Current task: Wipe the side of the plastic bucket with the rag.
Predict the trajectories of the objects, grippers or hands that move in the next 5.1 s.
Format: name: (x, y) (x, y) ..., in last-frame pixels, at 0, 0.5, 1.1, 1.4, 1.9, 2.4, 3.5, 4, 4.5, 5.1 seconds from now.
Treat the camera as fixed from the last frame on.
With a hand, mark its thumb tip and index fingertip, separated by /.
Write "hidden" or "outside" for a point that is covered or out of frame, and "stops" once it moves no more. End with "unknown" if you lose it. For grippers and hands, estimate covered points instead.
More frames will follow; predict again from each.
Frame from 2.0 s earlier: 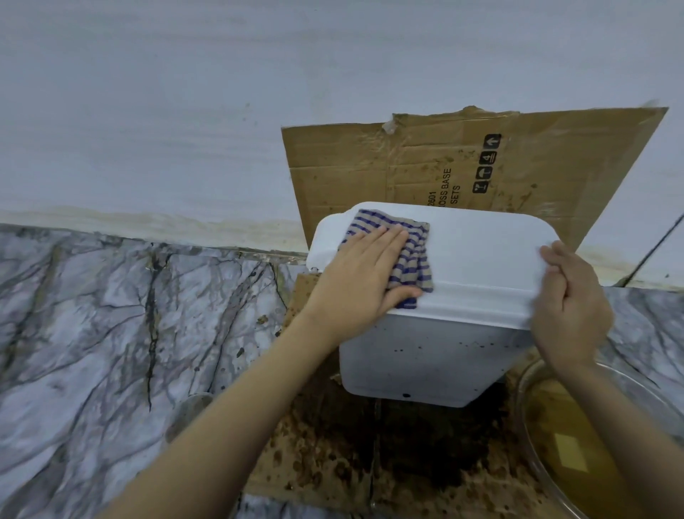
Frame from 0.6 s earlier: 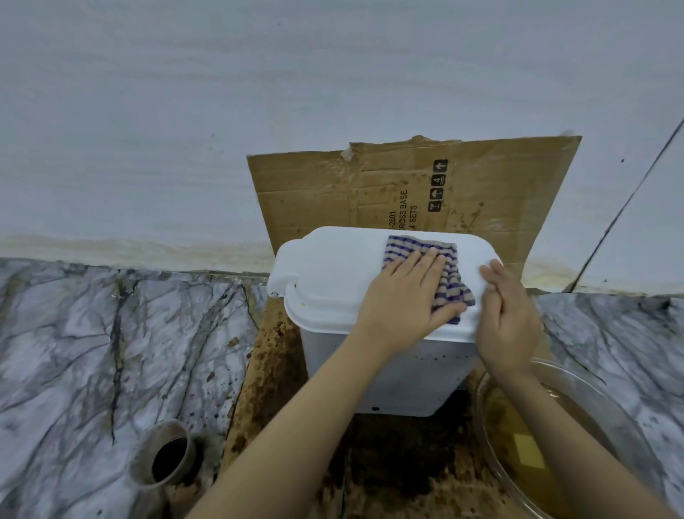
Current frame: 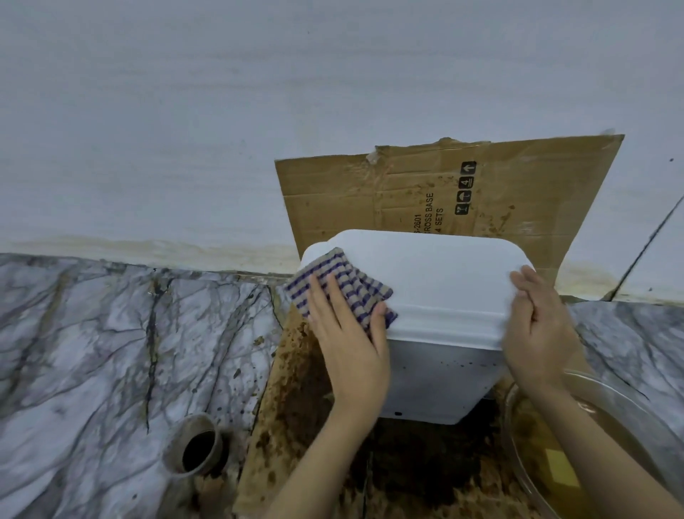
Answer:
blue striped rag: (341, 291) (326, 292) (339, 311) (341, 311) (340, 304) (329, 299) (338, 298) (344, 278) (423, 268) (428, 269)
left hand: (379, 302)/(329, 273) (346, 294)/(306, 278) (365, 330)/(334, 303) (333, 316)/(326, 296) (334, 305)/(323, 285) (318, 296)/(313, 276) (344, 308)/(341, 283) (386, 267)/(376, 242) (424, 259)/(419, 229) (322, 239)/(305, 221)
right hand: (528, 292)/(514, 272) (529, 290)/(516, 270) (528, 289)/(516, 271) (528, 289)/(514, 270) (528, 290)/(515, 272) (528, 291)/(515, 271) (528, 291)/(516, 270) (527, 290)/(515, 271) (530, 295)/(518, 275) (486, 260)/(474, 244)

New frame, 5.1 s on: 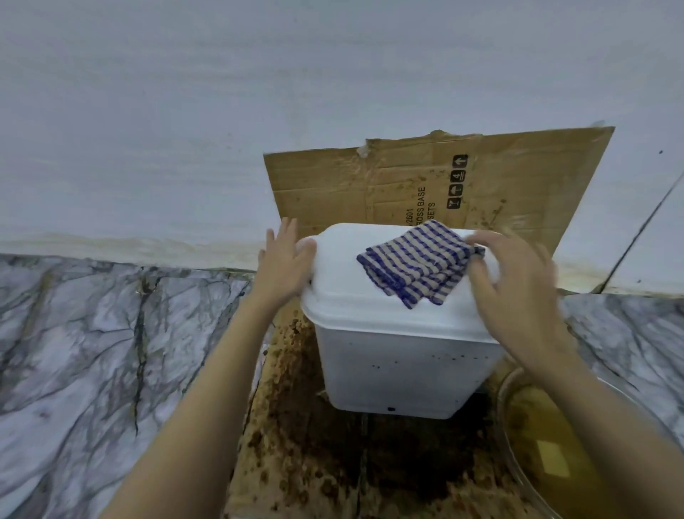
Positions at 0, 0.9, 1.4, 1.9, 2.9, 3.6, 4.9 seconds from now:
blue striped rag: (419, 263) (357, 284) (360, 282) (346, 279) (388, 301) (392, 296) (445, 258)
white lidded plastic bucket: (402, 316) (398, 313) (397, 312) (399, 311) (398, 311) (400, 310) (399, 287)
left hand: (311, 235)/(294, 216) (302, 238)/(314, 238) (301, 240)/(315, 240) (302, 239)/(312, 234) (299, 240)/(309, 237) (298, 240)/(313, 236) (381, 205)/(376, 226)
right hand: (478, 253)/(466, 238) (305, 291)/(310, 244) (298, 273)/(318, 242) (304, 279)/(325, 247) (365, 306)/(364, 276) (369, 300)/(378, 266) (428, 288)/(418, 246)

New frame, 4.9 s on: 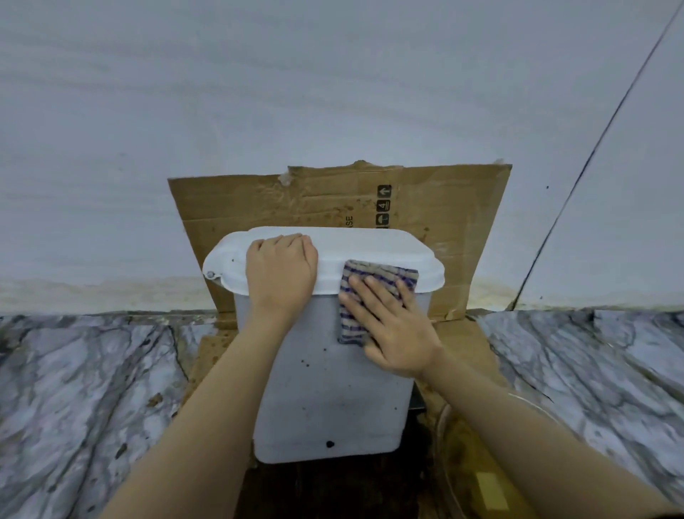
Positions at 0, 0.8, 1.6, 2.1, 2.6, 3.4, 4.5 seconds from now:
blue striped rag: (374, 295) (376, 293) (378, 383) (353, 326) (374, 387) (282, 302) (276, 354)
white lidded plastic bucket: (327, 332) (326, 321) (326, 319) stops
left hand: (303, 241)/(299, 262) (294, 220)/(292, 237) (302, 225)/(300, 236) (304, 229)/(301, 230) (302, 228)/(299, 230) (266, 218)/(279, 227) (262, 223)/(278, 228)
right hand: (359, 329)/(345, 286) (391, 279)/(424, 276) (395, 366)/(413, 360) (328, 330)/(357, 303) (382, 369)/(411, 367) (254, 303)/(277, 271) (249, 362)/(268, 328)

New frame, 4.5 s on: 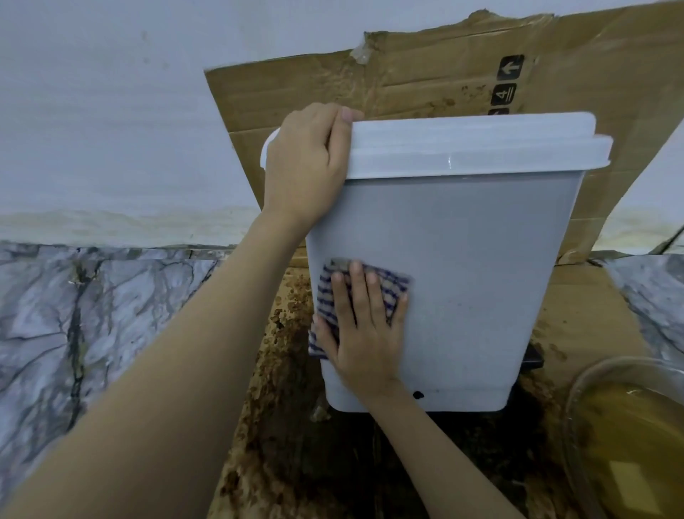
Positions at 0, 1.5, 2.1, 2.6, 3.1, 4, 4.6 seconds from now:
blue striped rag: (356, 303) (447, 344) (561, 302) (574, 276) (560, 297) (549, 334) (638, 280)
white lidded plastic bucket: (433, 255) (432, 253) (444, 272) (462, 322) (443, 301) (451, 320) (501, 321)
left hand: (336, 108)/(358, 122) (335, 108)/(355, 119) (335, 134)/(355, 138) (366, 215)/(364, 205) (418, 163)/(332, 139) (448, 238)/(367, 192) (554, 269)/(413, 230)
right hand: (321, 310)/(347, 269) (414, 335)/(469, 307) (634, 298)/(600, 292) (658, 207)/outside (622, 239)/outside (534, 270)/(621, 268) (589, 234)/(580, 208)

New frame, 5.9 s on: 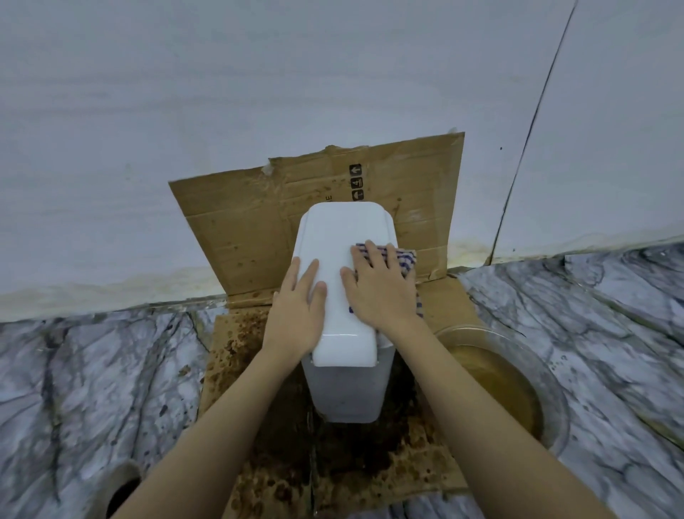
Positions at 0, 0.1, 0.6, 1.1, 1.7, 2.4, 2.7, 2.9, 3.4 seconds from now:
blue striped rag: (389, 273) (388, 276) (399, 304) (410, 300) (410, 286) (360, 275) (359, 266) (354, 256) (363, 290)
white lidded plastic bucket: (346, 305) (345, 306) (345, 306) (352, 305) (354, 300) (351, 272) stops
left hand: (323, 277)/(316, 256) (320, 277)/(315, 256) (318, 274)/(303, 257) (343, 289)/(336, 258) (358, 290)/(352, 275) (334, 194)/(344, 195) (336, 187)/(342, 202) stops
right hand: (346, 264)/(355, 240) (349, 269)/(365, 240) (368, 287)/(392, 263) (394, 297)/(406, 269) (415, 268)/(411, 254) (344, 284)/(362, 256) (346, 263)/(383, 247) (330, 251)/(367, 239) (354, 282)/(388, 273)

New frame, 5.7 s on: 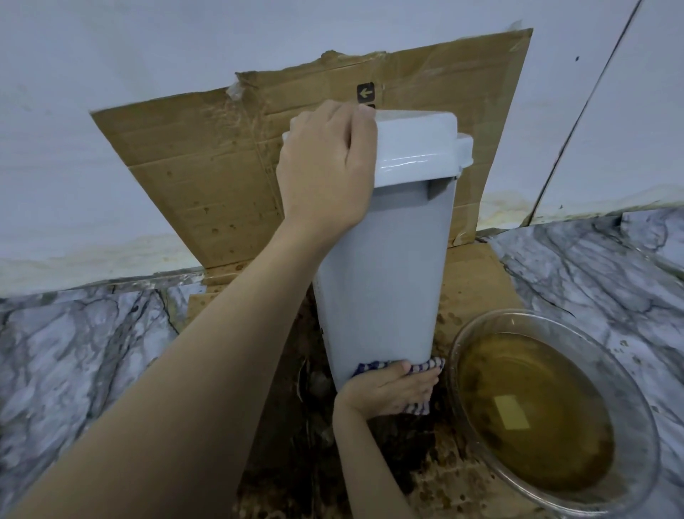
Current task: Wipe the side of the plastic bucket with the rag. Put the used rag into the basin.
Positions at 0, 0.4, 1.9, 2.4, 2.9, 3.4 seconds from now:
blue striped rag: hidden (391, 253) (426, 396) (485, 410) (525, 416) (520, 399)
white lidded plastic bucket: (379, 244) (378, 249) (396, 285) (411, 311) (424, 284) (424, 284)
left hand: (356, 106)/(367, 130) (345, 99)/(369, 118) (382, 237)/(388, 210) (464, 304)/(416, 249) (505, 287)/(444, 242) (505, 287)/(442, 246)

